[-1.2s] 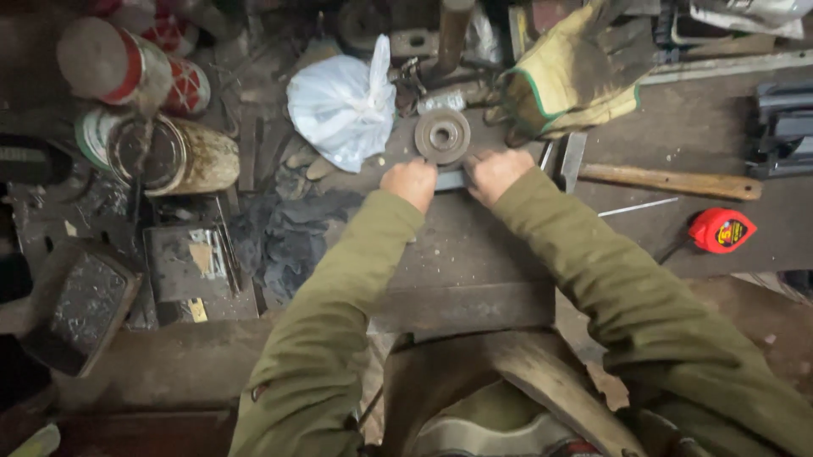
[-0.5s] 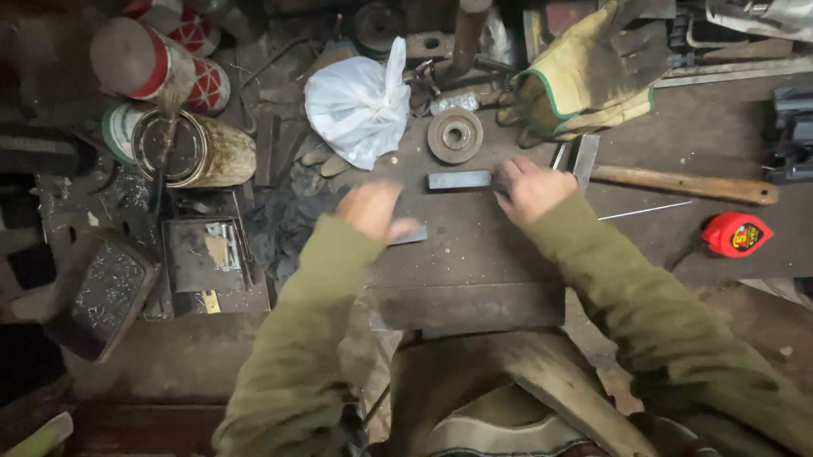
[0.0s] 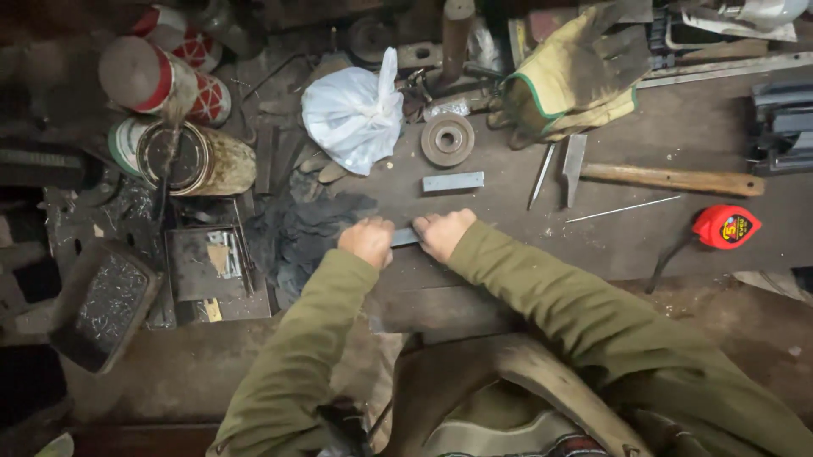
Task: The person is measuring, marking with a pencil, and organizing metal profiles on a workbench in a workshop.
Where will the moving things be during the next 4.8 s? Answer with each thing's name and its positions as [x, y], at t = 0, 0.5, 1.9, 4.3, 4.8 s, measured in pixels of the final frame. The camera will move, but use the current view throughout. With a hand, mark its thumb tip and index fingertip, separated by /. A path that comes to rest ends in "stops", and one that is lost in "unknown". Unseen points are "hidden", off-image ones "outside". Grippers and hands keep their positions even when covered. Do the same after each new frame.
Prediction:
short grey metal profile: [403, 236] [457, 212] [490, 173] stops
left hand: [384, 246]/[386, 234] [435, 229]/[435, 208] [458, 249]/[455, 241] unknown
right hand: [424, 242]/[424, 226] [481, 220]/[483, 194] [659, 185]/[672, 171] unknown

